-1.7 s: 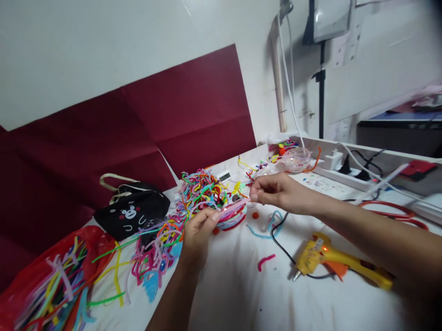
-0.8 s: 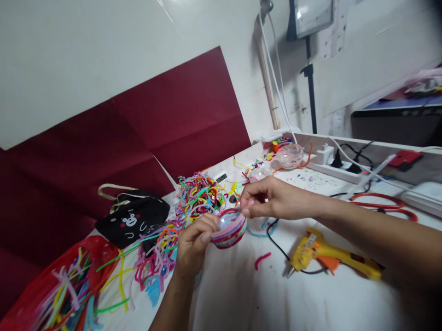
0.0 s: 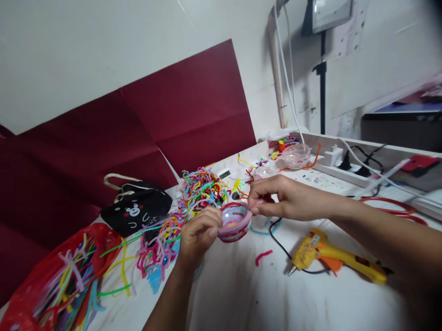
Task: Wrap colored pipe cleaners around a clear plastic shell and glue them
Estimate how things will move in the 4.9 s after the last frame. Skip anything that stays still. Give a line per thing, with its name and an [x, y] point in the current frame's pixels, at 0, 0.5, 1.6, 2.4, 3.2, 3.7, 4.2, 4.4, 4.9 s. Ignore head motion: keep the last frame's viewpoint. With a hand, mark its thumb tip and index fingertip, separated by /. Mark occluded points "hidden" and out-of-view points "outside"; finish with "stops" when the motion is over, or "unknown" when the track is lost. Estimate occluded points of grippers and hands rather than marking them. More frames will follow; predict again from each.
clear plastic shell wrapped with pipe cleaners: [234, 222] [222, 215] [148, 232] [168, 228] [234, 198] [240, 200] [226, 197] [221, 196] [232, 200]
light pink pipe cleaner: [236, 228] [252, 222] [254, 264] stops
light blue pipe cleaner: hidden hidden hidden [193, 211] [243, 210] [245, 213] [233, 207] [228, 204] [240, 208]
left hand: [217, 230]/[219, 239] [209, 215]/[211, 224] [129, 240]/[142, 251] [157, 229]/[162, 241] [230, 208]/[236, 210] [236, 207]/[236, 220] unknown
right hand: [252, 212]/[254, 216] [259, 213]/[272, 219] [200, 246]/[199, 255] [206, 220]/[205, 224] [249, 217]/[249, 219] [249, 215]/[251, 219] [252, 197]/[263, 206] [248, 203]/[248, 202] [248, 209]/[255, 217]

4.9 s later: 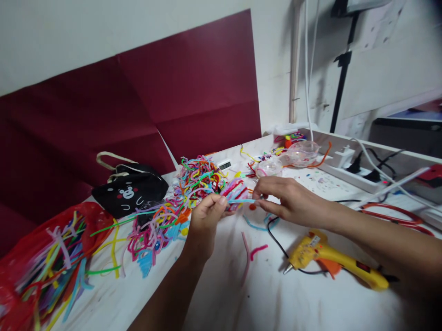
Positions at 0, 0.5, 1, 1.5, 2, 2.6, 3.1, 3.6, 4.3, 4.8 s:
clear plastic shell wrapped with pipe cleaners: [233, 192] [224, 187] [230, 191] [237, 192] [243, 201] [246, 206] stops
light blue pipe cleaner: [242, 201] [243, 197] [246, 202] [247, 204] [252, 196] [253, 201] [252, 205] [249, 208] stops
left hand: [231, 197]/[225, 210] [226, 199]/[227, 209] [227, 199]/[227, 212] [234, 204]/[234, 217] [242, 209]/[227, 210] [245, 213]/[242, 207] [242, 207]/[239, 218] [239, 207]/[234, 219] [237, 208]/[232, 220] [237, 210]/[231, 224]
right hand: [251, 203]/[257, 212] [254, 197]/[270, 208] [252, 205]/[257, 211] [251, 203]/[262, 215] [256, 199]/[265, 202] [252, 205]/[266, 205] [253, 206]/[265, 214] [254, 202]/[262, 206] [251, 206]/[266, 204] [253, 207]/[267, 204]

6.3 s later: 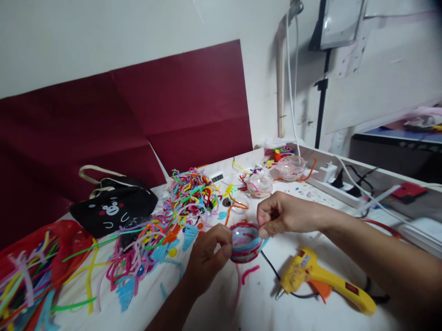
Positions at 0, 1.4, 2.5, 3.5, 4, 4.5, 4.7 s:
clear plastic shell wrapped with pipe cleaners: [244, 242] [242, 241] [242, 238] [244, 238] [212, 214] [229, 257] [237, 255]
light blue pipe cleaner: [246, 246] [239, 256] [245, 245] [253, 236] [259, 233] [261, 279] [262, 305]
left hand: [232, 246]/[229, 256] [225, 244]/[224, 254] [228, 236]/[224, 251] [231, 233]/[231, 246] [199, 214]/[203, 226] [208, 245]/[212, 255] [227, 252]/[221, 258]
right hand: [255, 249]/[265, 232] [253, 249]/[262, 235] [254, 239]/[262, 232] [250, 228]/[269, 234] [260, 219]/[273, 234] [207, 216]/[209, 220] [209, 231]/[206, 239]

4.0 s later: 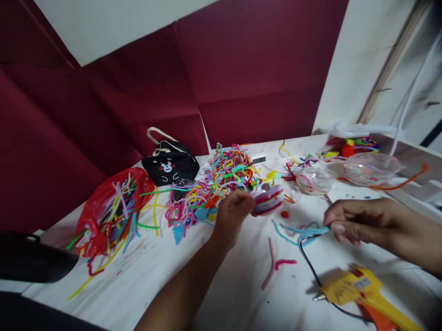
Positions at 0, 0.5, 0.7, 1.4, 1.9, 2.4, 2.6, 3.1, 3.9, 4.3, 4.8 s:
clear plastic shell wrapped with pipe cleaners: [267, 200] [290, 252] [296, 252] [306, 251] [299, 249] [301, 248] [298, 246] [307, 252] [301, 248] stops
light blue pipe cleaner: [307, 231] [300, 273] [296, 293] stops
left hand: [257, 197]/[251, 207] [276, 237]/[262, 238] [294, 249]/[270, 244] [295, 248]/[277, 248] [287, 244]/[274, 247] [287, 240]/[273, 245] [286, 238]/[271, 244] [293, 250]/[274, 255] [292, 242]/[274, 250] stops
right hand: [327, 223]/[331, 240] [259, 200]/[257, 203] [265, 217]/[257, 221] [291, 225]/[278, 230] [292, 227]/[283, 233] [292, 227]/[281, 229] [293, 222]/[288, 229] [255, 187]/[253, 182] [258, 187]/[255, 181] [254, 192]/[250, 186] [268, 168]/[261, 171]

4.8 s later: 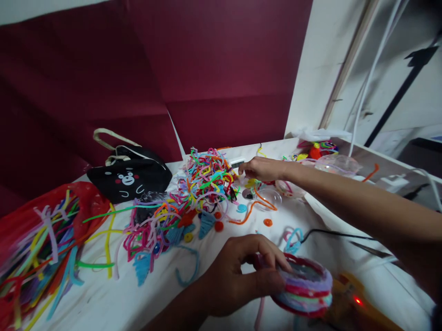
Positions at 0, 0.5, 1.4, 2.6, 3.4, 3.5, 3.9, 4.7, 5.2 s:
clear plastic shell wrapped with pipe cleaners: [302, 285] [279, 247] [253, 217] [249, 216] [251, 216] [248, 214] [251, 215] [256, 221] [260, 223]
lavender pipe cleaner: [253, 180] [276, 181] [262, 198] [254, 216] [256, 216] [253, 214] [255, 214] [267, 218] [262, 221]
left hand: [296, 283]/[267, 282] [273, 239]/[250, 246] [257, 218]/[251, 230] [250, 224]/[250, 238] [246, 222]/[248, 236] [245, 221]/[246, 235] [247, 222]/[247, 236] [254, 221]/[253, 233] [259, 231]/[256, 239]
right hand: [248, 175]/[242, 179] [263, 163]/[267, 159] [259, 181]/[265, 174] unknown

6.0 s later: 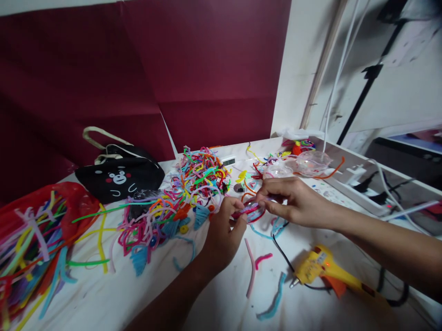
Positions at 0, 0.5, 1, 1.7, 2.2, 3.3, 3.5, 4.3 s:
lavender pipe cleaner: [251, 208] [250, 208] [251, 209] [249, 212] [253, 207] [261, 212] [260, 210] [256, 204]
left hand: [246, 216]/[241, 213] [245, 217]/[245, 208] [249, 218]/[251, 212] [244, 211]/[243, 221] [241, 211]/[241, 219] [240, 219]/[242, 226] [242, 215]/[240, 223] [235, 212]/[232, 216]
right hand: [261, 202]/[258, 209] [260, 198]/[256, 207] [258, 201]/[254, 209] [253, 207]/[251, 217] [264, 196]/[267, 204] [265, 200]/[271, 201] [267, 198]/[273, 200] [272, 197]/[276, 198]

